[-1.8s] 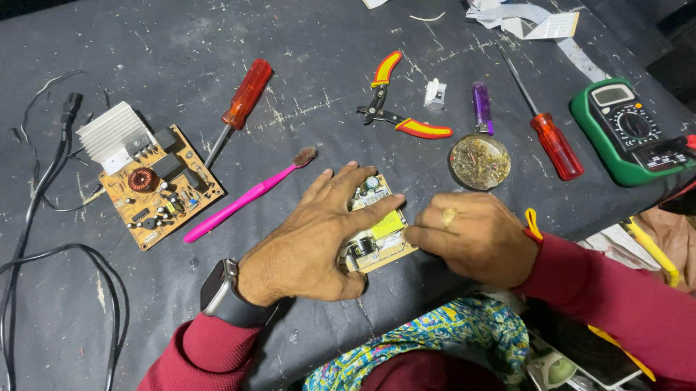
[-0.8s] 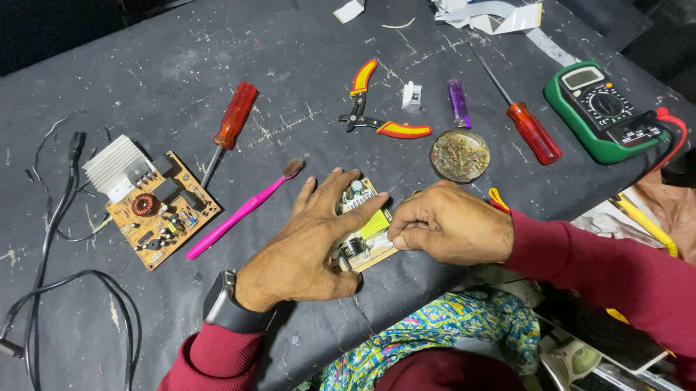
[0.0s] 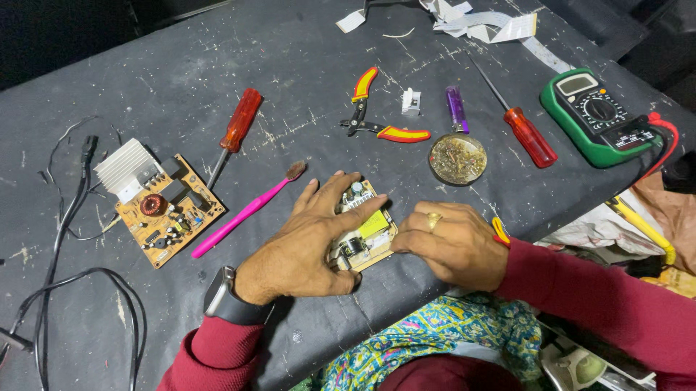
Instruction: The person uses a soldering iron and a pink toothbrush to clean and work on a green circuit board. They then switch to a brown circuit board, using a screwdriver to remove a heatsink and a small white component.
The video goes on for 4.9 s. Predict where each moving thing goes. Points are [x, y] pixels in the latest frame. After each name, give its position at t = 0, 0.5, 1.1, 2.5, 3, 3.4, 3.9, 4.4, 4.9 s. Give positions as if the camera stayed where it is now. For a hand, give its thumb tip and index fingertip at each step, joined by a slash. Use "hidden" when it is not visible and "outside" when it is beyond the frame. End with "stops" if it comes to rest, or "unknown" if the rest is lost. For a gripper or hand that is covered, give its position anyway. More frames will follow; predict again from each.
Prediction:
thin metal tweezers: hidden [386, 229] [388, 229] hidden hidden [398, 231] [409, 234] [400, 234] [396, 235]
right hand: [414, 247]/[398, 242] [407, 254]/[384, 239] [415, 252]/[385, 241] [399, 259]/[380, 248] [410, 261]/[388, 247] [428, 236]/[405, 227] [417, 235]/[413, 230] [405, 232]/[404, 230] [406, 232]/[400, 230]

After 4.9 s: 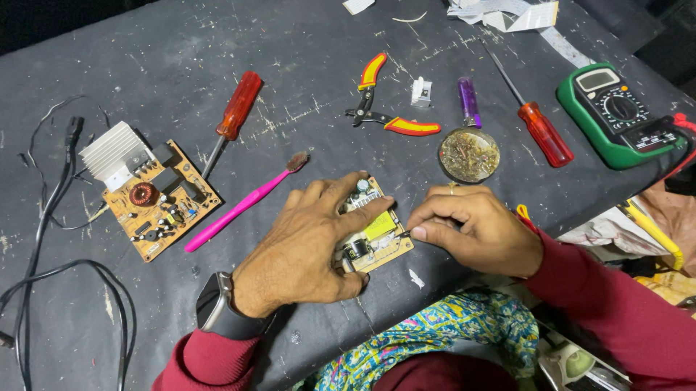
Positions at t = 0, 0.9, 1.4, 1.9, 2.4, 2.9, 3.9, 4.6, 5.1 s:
thin metal tweezers: [407, 234] [405, 234] [398, 231] [395, 230] [399, 235] [399, 233] [393, 238] [401, 241] [394, 252]
right hand: [418, 231]/[411, 229] [435, 235]/[413, 229] [426, 233]/[404, 227] [404, 238]/[404, 228] [413, 240]/[408, 232] [414, 238]/[408, 230] [422, 244]/[399, 239] [424, 246]/[409, 239] [421, 275]/[405, 258]

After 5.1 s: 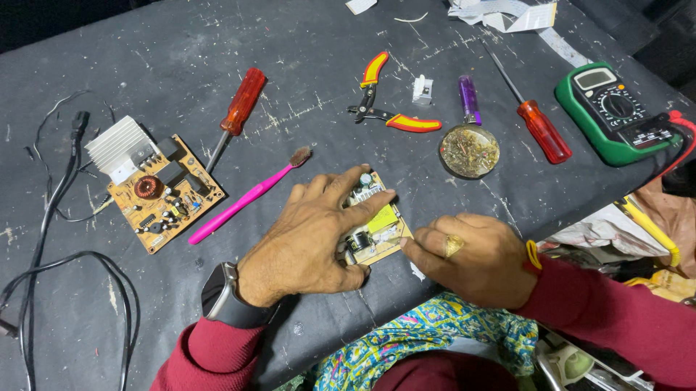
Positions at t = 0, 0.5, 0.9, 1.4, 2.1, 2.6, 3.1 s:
right hand: [424, 264]/[408, 247] [434, 265]/[407, 248] [418, 261]/[413, 250] [416, 253]/[410, 243] [418, 238]/[416, 232] [416, 237]/[408, 232] [414, 229]/[405, 227]

